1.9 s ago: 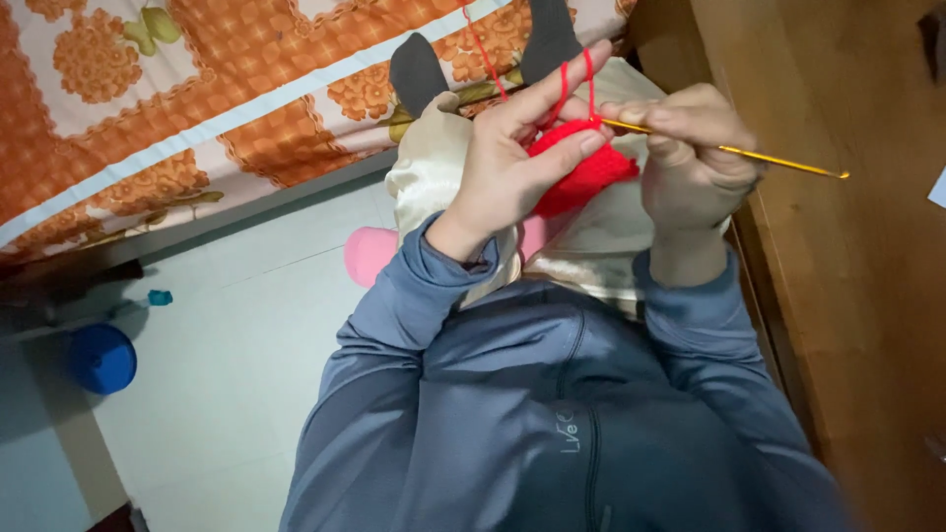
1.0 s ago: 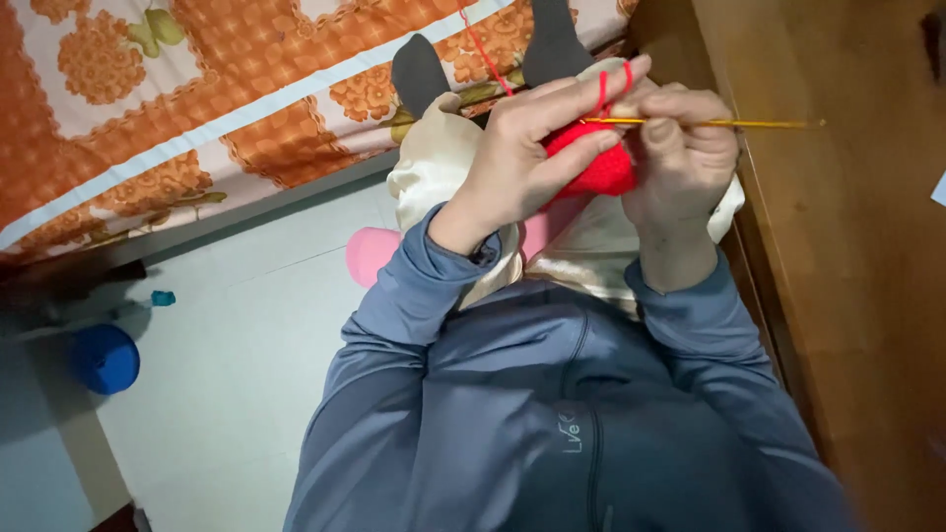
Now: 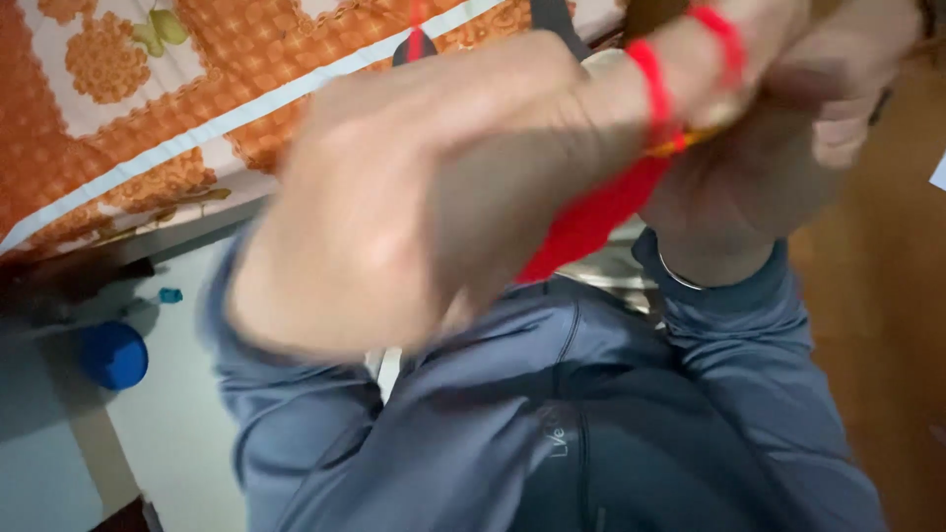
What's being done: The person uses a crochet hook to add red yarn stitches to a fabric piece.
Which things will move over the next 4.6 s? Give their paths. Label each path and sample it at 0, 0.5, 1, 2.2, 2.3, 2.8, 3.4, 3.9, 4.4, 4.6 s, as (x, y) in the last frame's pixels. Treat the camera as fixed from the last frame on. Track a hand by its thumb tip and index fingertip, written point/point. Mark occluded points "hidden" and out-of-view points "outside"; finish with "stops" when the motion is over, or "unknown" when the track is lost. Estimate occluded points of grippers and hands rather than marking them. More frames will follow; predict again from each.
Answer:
gold crochet hook: (709, 133) (619, 111) (639, 103) (675, 105) (665, 102) (675, 111) (675, 148) (685, 132) (680, 93) (677, 96)
red crocheted fabric piece with yarn: (594, 219) (510, 177) (529, 172) (542, 166) (542, 166) (545, 169) (550, 163) stops
left hand: (604, 194)/(643, 46) (508, 140)/(525, 89) (531, 135)/(544, 80) (540, 139)/(550, 79) (540, 137)/(550, 80) (538, 138)/(551, 80) (529, 132)/(555, 85) (542, 136)/(548, 76) (548, 136)/(551, 68) (553, 136)/(549, 63)
right hand: (794, 90)/(782, 65) (583, 119)/(580, 103) (615, 107)/(606, 88) (637, 108)/(633, 93) (636, 105)/(630, 91) (626, 116)/(622, 106) (604, 132)/(592, 123) (609, 116)/(598, 110) (630, 101)/(625, 88) (618, 108)/(616, 96)

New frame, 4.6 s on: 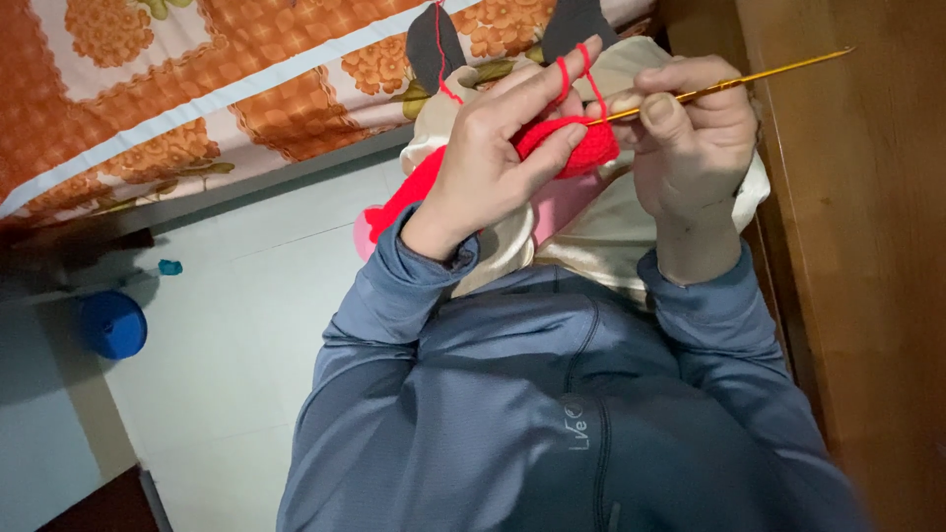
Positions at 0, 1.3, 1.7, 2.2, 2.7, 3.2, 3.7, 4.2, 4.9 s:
gold crochet hook: (717, 87) (660, 99) (660, 96) (655, 93) (641, 25) (650, 64) (671, 99) (672, 106) (661, 104)
red crocheted fabric piece with yarn: (569, 149) (548, 140) (546, 139) (545, 137) (529, 110) (540, 122) (557, 143) stops
left hand: (582, 125)/(585, 45) (545, 89)/(545, 29) (552, 90)/(552, 26) (542, 77)/(535, 16) (514, 47)/(508, 14) (538, 65)/(530, 12) (563, 108)/(587, 32) (576, 102)/(584, 30) (559, 116)/(597, 47)
right hand: (653, 98)/(649, 84) (568, 128)/(569, 123) (567, 126)/(566, 106) (569, 127)/(570, 116) (609, 132)/(601, 117) (572, 132)/(574, 119) (622, 103)/(612, 90) (616, 107)/(610, 95) (607, 109)/(609, 98)

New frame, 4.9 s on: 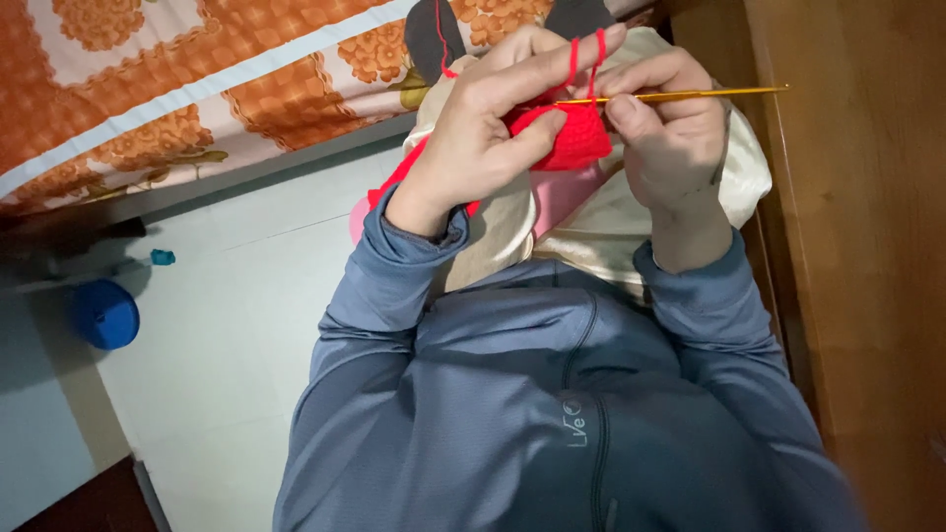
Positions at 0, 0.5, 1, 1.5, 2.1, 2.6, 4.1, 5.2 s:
gold crochet hook: (668, 96) (699, 91) (687, 107) (688, 107) (710, 109) (717, 125) (695, 84) (703, 140)
left hand: (565, 107)/(606, 35) (540, 139)/(517, 150) (519, 117)/(545, 61) (570, 118)/outside (568, 116)/outside (565, 113)/(539, 3) (573, 117)/outside (565, 108)/outside
right hand: (614, 101)/(615, 89) (628, 91)/(633, 84) (620, 103)/(623, 96) (636, 106)/(633, 100) (645, 118)/(639, 107) (643, 120)/(633, 115) (663, 94)/(652, 85) (623, 115)/(611, 112)

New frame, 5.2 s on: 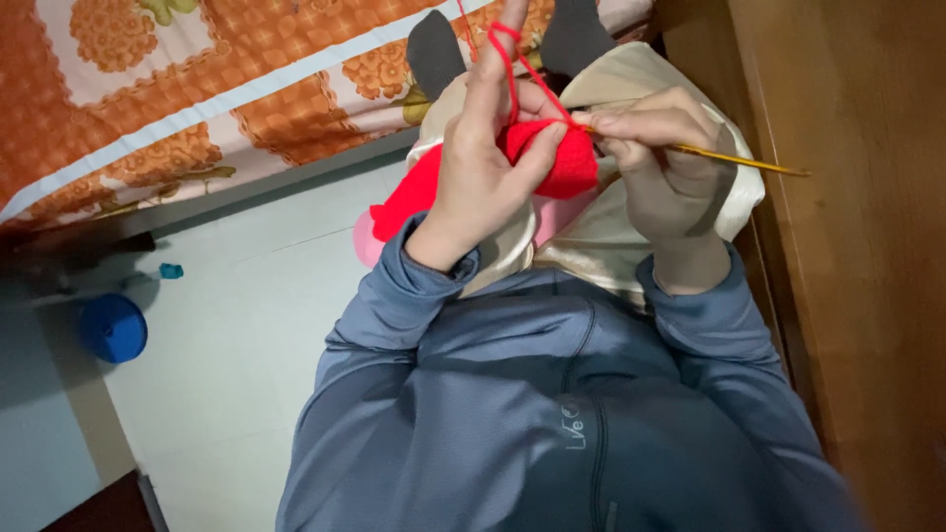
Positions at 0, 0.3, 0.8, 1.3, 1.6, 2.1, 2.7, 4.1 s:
gold crochet hook: (690, 151) (676, 162) (665, 164) (689, 112) (700, 124) (673, 154) (624, 177) (676, 140)
left hand: (558, 121)/(504, 17) (563, 119)/(509, 29) (555, 113)/(489, 15) (556, 117)/(504, 22) (561, 120)/(508, 28) (556, 115)/(518, 21) (569, 114)/(482, 12) (572, 133)/(533, 54)
right hand: (612, 128)/(601, 125) (604, 126)/(593, 123) (599, 125)/(589, 119) (625, 115)/(619, 101) (627, 122)/(623, 112) (614, 122)/(598, 117) (590, 119)/(582, 116) (625, 129)/(620, 117)

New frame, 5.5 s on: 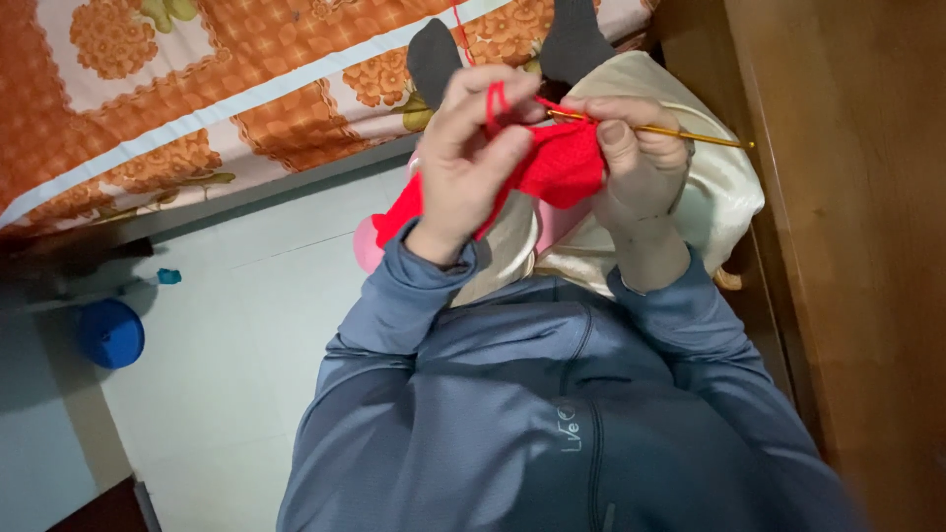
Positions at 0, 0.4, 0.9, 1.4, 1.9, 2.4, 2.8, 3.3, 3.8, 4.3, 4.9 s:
gold crochet hook: (650, 129) (652, 138) (659, 129) (670, 142) (661, 144) (654, 150) stops
red crocheted fabric piece with yarn: (544, 163) (510, 174) (497, 173) (526, 167) (527, 168) (521, 173) (518, 171) (526, 169) (519, 170) (530, 171) (544, 164)
left hand: (529, 126)/(525, 79) (432, 101)/(448, 79) (316, 106)/(275, 71) (540, 132)/(544, 68) (521, 133)/(515, 127) (500, 156)/(498, 185) (495, 109)/(503, 43) (504, 107)/(512, 51) (486, 106)/(509, 55) (506, 109)/(521, 83) (542, 129)/(495, 34)
right hand: (606, 122)/(592, 112) (601, 130)/(588, 123) (603, 125)/(588, 122) (603, 137)/(591, 120) (601, 131)/(588, 120) (592, 133)/(576, 127) (586, 136)/(575, 131) (592, 136)/(581, 128) stops

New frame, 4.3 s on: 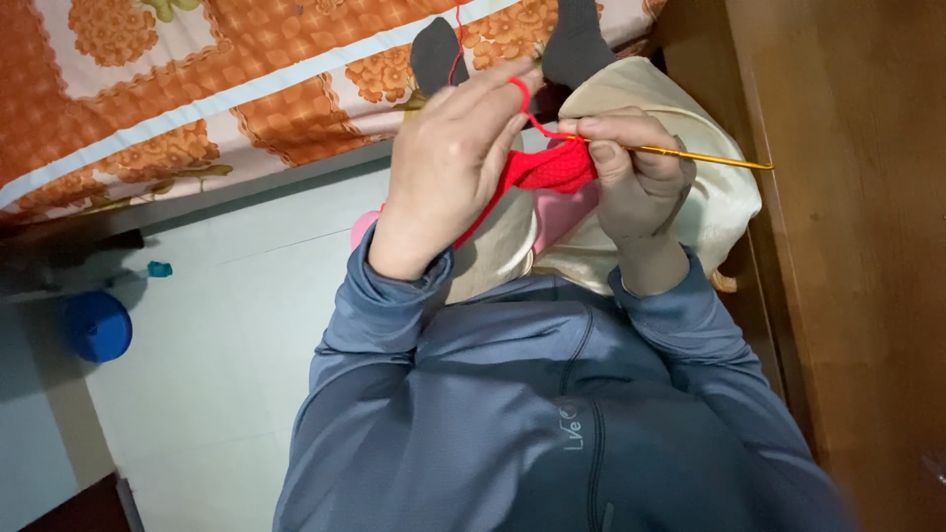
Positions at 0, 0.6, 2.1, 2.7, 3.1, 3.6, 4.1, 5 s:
gold crochet hook: (661, 151) (659, 151) (657, 175) (690, 165) (702, 124) (692, 128) (701, 118) (699, 126)
red crocheted fabric piece with yarn: (535, 168) (549, 162) (549, 194) (538, 192) (532, 196) (560, 186) (563, 179) (558, 177)
left hand: (515, 107)/(530, 81) (549, 128)/(506, 32) (579, 164)/(491, 21) (563, 158)/(524, 22) (564, 166)/(559, 28) (587, 152)/(566, 15) (582, 149)/(561, 20) (567, 140)/(539, 21)
right hand: (597, 136)/(584, 128) (599, 129)/(586, 124) (602, 158)/(587, 153) (621, 150)/(608, 148) (626, 138)/(615, 148) (624, 131)/(608, 122) stops

